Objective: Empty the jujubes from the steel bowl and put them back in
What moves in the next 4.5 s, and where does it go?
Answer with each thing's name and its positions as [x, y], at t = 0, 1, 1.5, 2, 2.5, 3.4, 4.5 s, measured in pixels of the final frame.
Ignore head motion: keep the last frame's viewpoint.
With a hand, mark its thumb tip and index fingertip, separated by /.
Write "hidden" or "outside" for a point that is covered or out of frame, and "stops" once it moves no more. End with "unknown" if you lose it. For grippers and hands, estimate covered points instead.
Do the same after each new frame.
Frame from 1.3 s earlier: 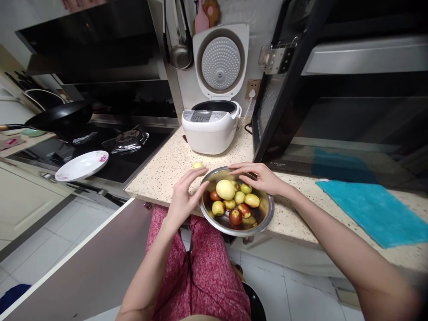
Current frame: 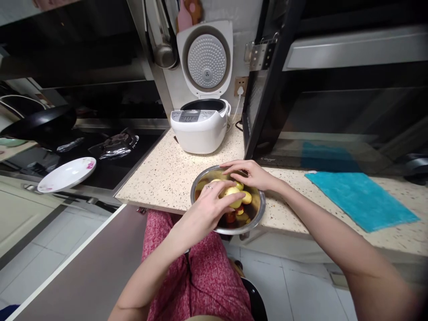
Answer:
steel bowl: [228, 200] [228, 200] [228, 200] [230, 190] [221, 173] [222, 158] [225, 151]
large pale yellow oval fruit: [217, 189] [217, 189] [217, 189] [218, 180] [205, 167] [205, 155] [197, 158]
large pale yellow round fruit: [233, 196] [234, 202] [234, 202] [231, 191] [211, 174] [207, 163] [203, 167]
pile of green and red jujubes: [237, 205] [237, 205] [237, 205] [230, 185] [218, 171] [213, 162] [201, 163]
left hand: [228, 205]/[248, 195] [195, 212]/[194, 195] [225, 219]/[214, 187] [230, 201]/[214, 166] [221, 175]/[206, 157] [216, 165]/[209, 152] [193, 245]/[194, 230]
right hand: [232, 175]/[222, 176] [231, 171]/[223, 167] [255, 174]/[255, 180] [252, 181]/[266, 199] [234, 151]/[249, 162] [231, 133]/[240, 140] [236, 133]/[241, 138]

